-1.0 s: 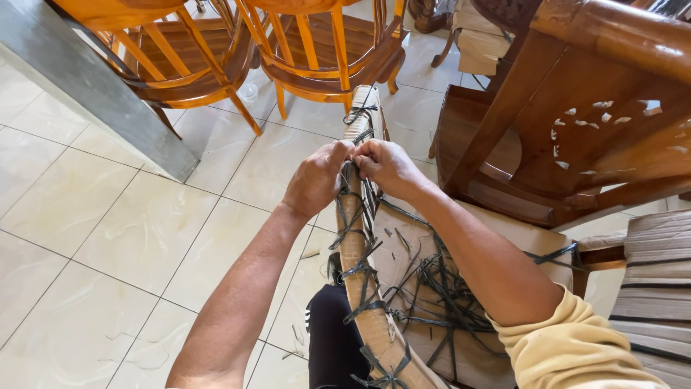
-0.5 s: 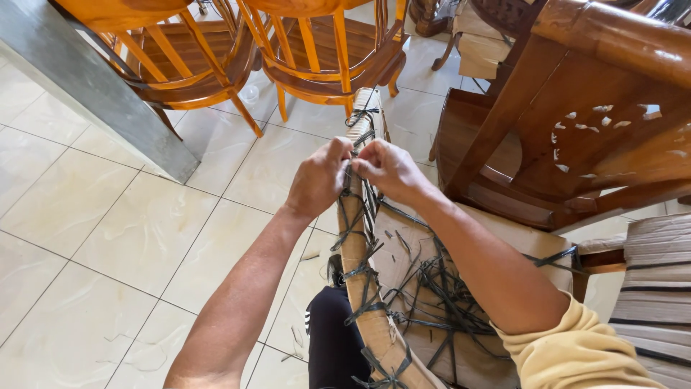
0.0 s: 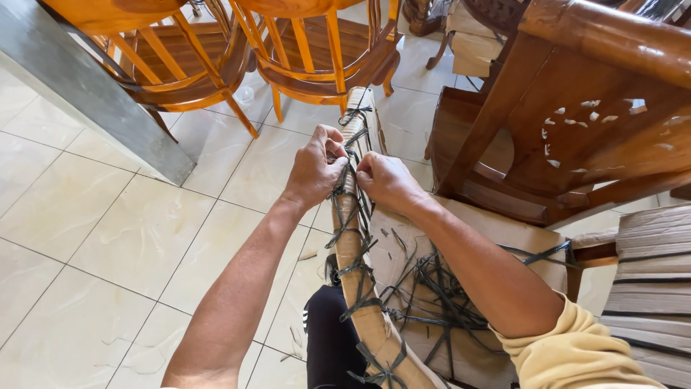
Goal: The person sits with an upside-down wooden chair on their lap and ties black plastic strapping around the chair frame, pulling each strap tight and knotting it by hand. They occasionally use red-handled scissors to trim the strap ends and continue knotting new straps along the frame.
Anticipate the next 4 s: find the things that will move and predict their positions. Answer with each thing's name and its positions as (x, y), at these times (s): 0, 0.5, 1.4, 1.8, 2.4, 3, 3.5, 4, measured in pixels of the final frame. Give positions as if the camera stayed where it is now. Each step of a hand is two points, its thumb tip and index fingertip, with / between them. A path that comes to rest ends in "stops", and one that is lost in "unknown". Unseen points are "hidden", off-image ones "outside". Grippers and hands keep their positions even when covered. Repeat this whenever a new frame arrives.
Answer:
left hand: (344, 156)/(338, 140) (339, 159)/(347, 147) (327, 172)/(316, 164) (291, 178)/(288, 178) (351, 160)/(336, 163) (340, 162)/(335, 166) (337, 165)/(333, 171) (334, 167)/(332, 171)
right hand: (358, 173)/(361, 172) (359, 162)/(347, 157) (361, 172)/(361, 173) (376, 184)/(374, 186) (362, 234)/(361, 219) (374, 165)/(362, 150) (355, 156)/(352, 153) (353, 162)/(345, 157)

